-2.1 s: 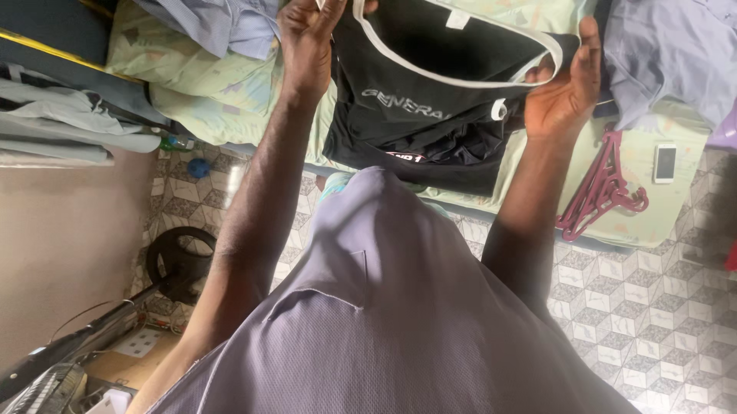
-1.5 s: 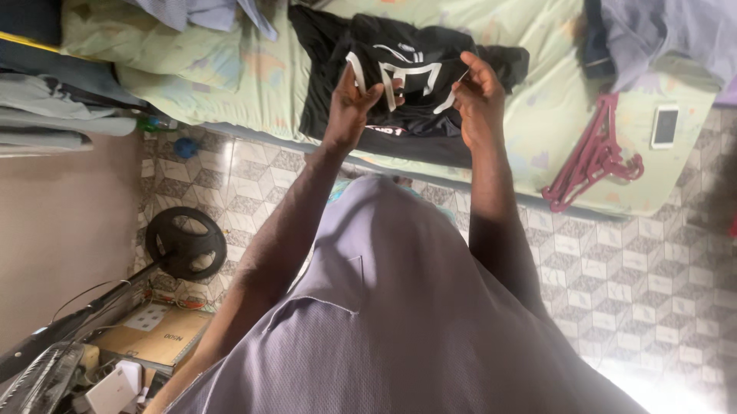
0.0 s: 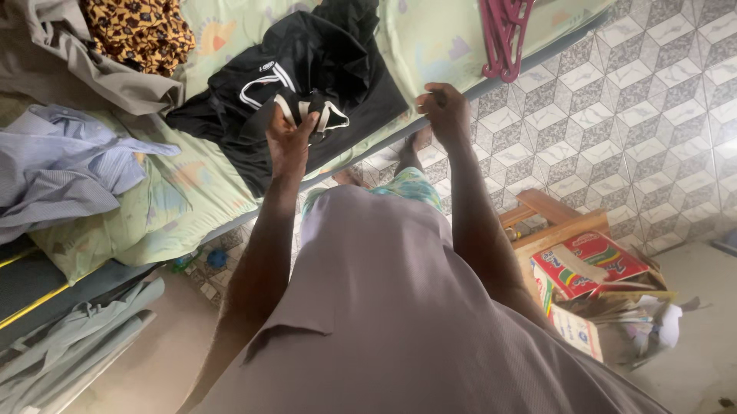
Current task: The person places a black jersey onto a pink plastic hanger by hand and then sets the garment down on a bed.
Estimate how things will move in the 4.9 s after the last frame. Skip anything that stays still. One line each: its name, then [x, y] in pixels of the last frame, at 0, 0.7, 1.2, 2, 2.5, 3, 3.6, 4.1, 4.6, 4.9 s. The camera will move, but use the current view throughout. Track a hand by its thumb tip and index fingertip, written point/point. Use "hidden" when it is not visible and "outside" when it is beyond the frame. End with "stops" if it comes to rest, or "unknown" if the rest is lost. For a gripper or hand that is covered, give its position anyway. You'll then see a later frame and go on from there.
black GENERAL tank top with white trim: [311, 115] [338, 80] [344, 82] [322, 104] [297, 126] [281, 143] [268, 157] [248, 173] [264, 164] [273, 152]
pink plastic hanger: [507, 29] outside [500, 4] outside [374, 34] [253, 131] [250, 131] [271, 141] [266, 150] [271, 144]
left hand: [315, 114]/[304, 106] [343, 96]/[328, 86] [350, 98]/[337, 90] [328, 107]/[315, 103] [287, 129]/[272, 120] [275, 141]/[257, 126] [237, 157]/[222, 143] [180, 174]/[175, 162] [205, 152]/[218, 141] [224, 137]/[214, 139]
right hand: [427, 98]/[427, 86] [485, 48]/[495, 46] [496, 46]/[497, 50] [474, 37]/[474, 43] [408, 55]/[393, 53] [316, 122]/[306, 127] [306, 106]/[298, 109] [325, 110]/[320, 109] [320, 125]/[311, 120] [321, 123]/[317, 118]

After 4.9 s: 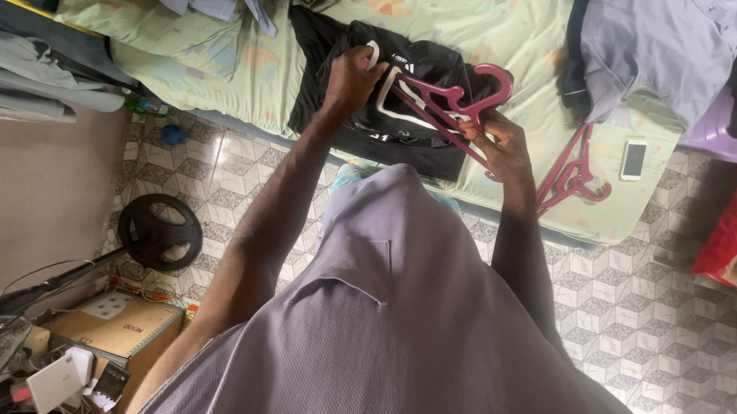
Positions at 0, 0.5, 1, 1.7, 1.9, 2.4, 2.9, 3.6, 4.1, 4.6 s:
black GENERAL tank top with white trim: [397, 109] [390, 113] [395, 116] [402, 119] [401, 121] [407, 119] [408, 122] [409, 118] [403, 110] [403, 100]
pink plastic hanger: [451, 106] [454, 105] [452, 104] [448, 95] [444, 97] [428, 84] [426, 76] [428, 66] [433, 58] [473, 35]
left hand: [386, 63]/[375, 55] [381, 75]/[382, 54] [386, 71]/[389, 51] [427, 101]/[432, 64] [423, 92]/[411, 81] [401, 70]/[392, 69] [399, 68]/[388, 63] [398, 63]/[392, 57] [408, 55]/[398, 48] unknown
right hand: [466, 131]/[464, 125] [470, 132]/[468, 124] [470, 130]/[468, 122] [470, 124]/[467, 115] [474, 122]/[471, 114] [512, 109]/[501, 103] [509, 114]/[511, 105] [494, 107]/[499, 102] [512, 93]/[538, 73] [510, 63]/[515, 61]

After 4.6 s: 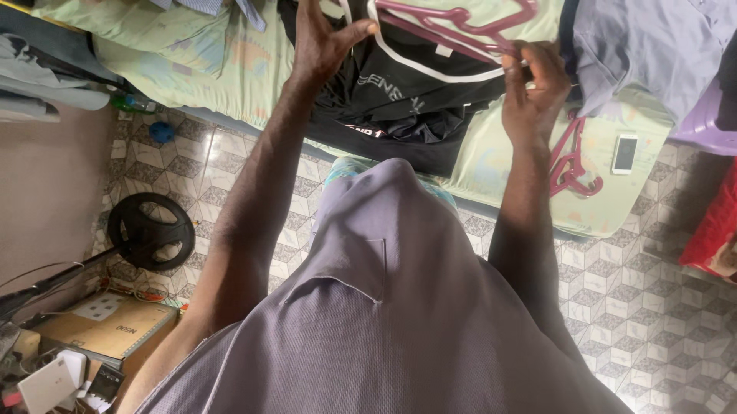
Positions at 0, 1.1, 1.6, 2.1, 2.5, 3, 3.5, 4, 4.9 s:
black GENERAL tank top with white trim: [397, 92] [461, 67] [452, 68] [457, 81] [455, 73] [445, 60] [457, 67] [456, 56] [447, 67]
pink plastic hanger: [466, 25] hidden hidden [673, 26] [601, 40] [543, 52] [554, 64] [524, 67] [453, 118]
black jersey with striped trim and label: [409, 127] [409, 127] [409, 127] [409, 127] [409, 127] [409, 127] [409, 127] outside [344, 37]
right hand: [504, 53]/[509, 51] outside/[728, 31] [733, 5]/[717, 22] [710, 29]/[700, 33] [613, 57]/[614, 58] [552, 66]/[557, 60] [558, 73]/[567, 68] [527, 82]/[531, 76] [489, 124]/[490, 118]

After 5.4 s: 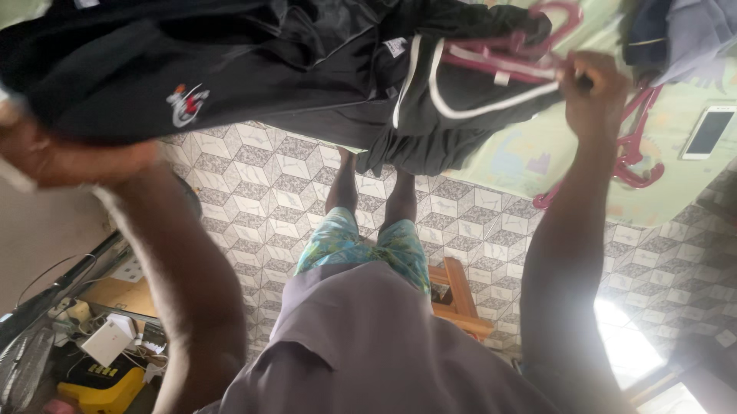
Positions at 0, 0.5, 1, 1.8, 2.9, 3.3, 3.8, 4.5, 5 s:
black GENERAL tank top with white trim: [443, 121] outside stops
pink plastic hanger: [507, 55] outside stops
black jersey with striped trim and label: [207, 69] [183, 132] outside outside outside outside outside outside outside
left hand: [53, 86]/[66, 86] [113, 178]/[97, 170] [363, 300]/[352, 294] [281, 244]/[255, 254] [232, 120]/[241, 67] [182, 177]/[191, 103] [189, 232]/[195, 146] [277, 317]/[285, 244] [244, 313]/[303, 224]
right hand: [567, 72]/[571, 63] [494, 46]/[486, 36] [384, 221]/[365, 179] [356, 323]/[370, 316] [363, 310]/[386, 294] [346, 280]/[359, 255] [423, 233]/[397, 215] [478, 161]/[456, 145] [405, 172]/[400, 163]

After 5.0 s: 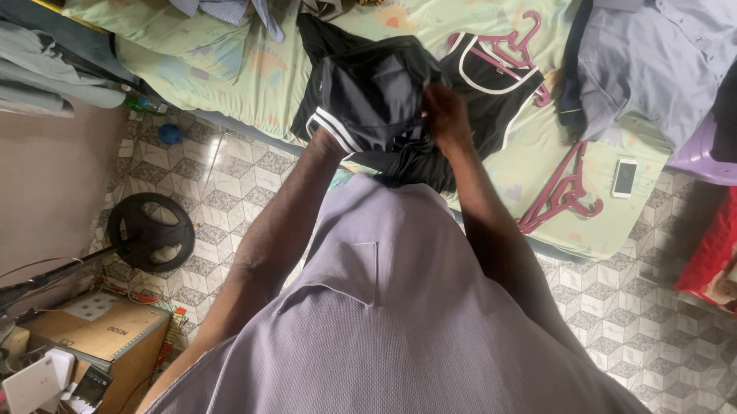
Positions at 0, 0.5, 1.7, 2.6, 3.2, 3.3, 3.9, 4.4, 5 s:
black jersey with striped trim and label: [374, 98] [362, 88] [414, 118] [414, 115] [396, 103] [396, 103] [408, 120] stops
left hand: [354, 83]/[384, 64] [367, 65]/[373, 32] [396, 105]/[410, 121] [415, 96]/[423, 84] [363, 53]/[378, 51] [349, 49]/[364, 47] [379, 106]/[385, 107] [367, 97]/[378, 103] [385, 110]/[389, 107]
right hand: [425, 92]/[421, 97] [414, 141]/[420, 137] [452, 53]/[453, 69] [456, 73]/[458, 77] [455, 115]/[449, 110] [467, 110]/[463, 102] [463, 113]/[466, 82] [451, 117]/[463, 85] [447, 120]/[466, 85]

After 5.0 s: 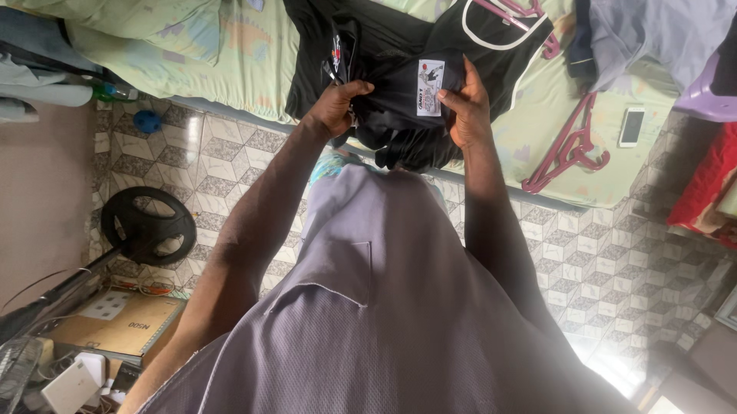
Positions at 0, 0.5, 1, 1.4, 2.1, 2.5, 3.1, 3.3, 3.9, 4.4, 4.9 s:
black GENERAL tank top with white trim: [497, 69] [497, 69] [497, 69] [497, 69] [497, 69] [497, 69] [434, 21] [446, 9] [472, 76] [457, 110] [461, 108]
pink plastic hanger: [512, 12] [512, 12] [512, 12] [512, 12] [512, 12] [484, 19] [496, 1] outside [498, 51] [458, 79] [442, 81]
black jersey with striped trim and label: [391, 94] [395, 92] [401, 82] [394, 61] [377, 50] [358, 44] [339, 43] [341, 37] [342, 36] [358, 33] [399, 46]
left hand: [368, 88]/[372, 84] [393, 74]/[396, 65] [401, 79]/[398, 64] [392, 62]/[385, 46] [376, 64]/[361, 48] [354, 48]/[341, 37] [334, 43]/[326, 38] [330, 40]/[326, 33] [330, 27]/[329, 5] [338, 4]/outside [391, 18]/[394, 11]
right hand: [437, 94]/[455, 52] [438, 97]/[459, 60] [446, 83]/[460, 57] [473, 67]/[472, 60] [475, 14]/[465, 16] [472, 5]/[464, 7] [484, 6]/[485, 2] [492, 11]/[493, 4] [497, 71]/[497, 60] [458, 101]/[459, 89] [439, 106]/[438, 96]

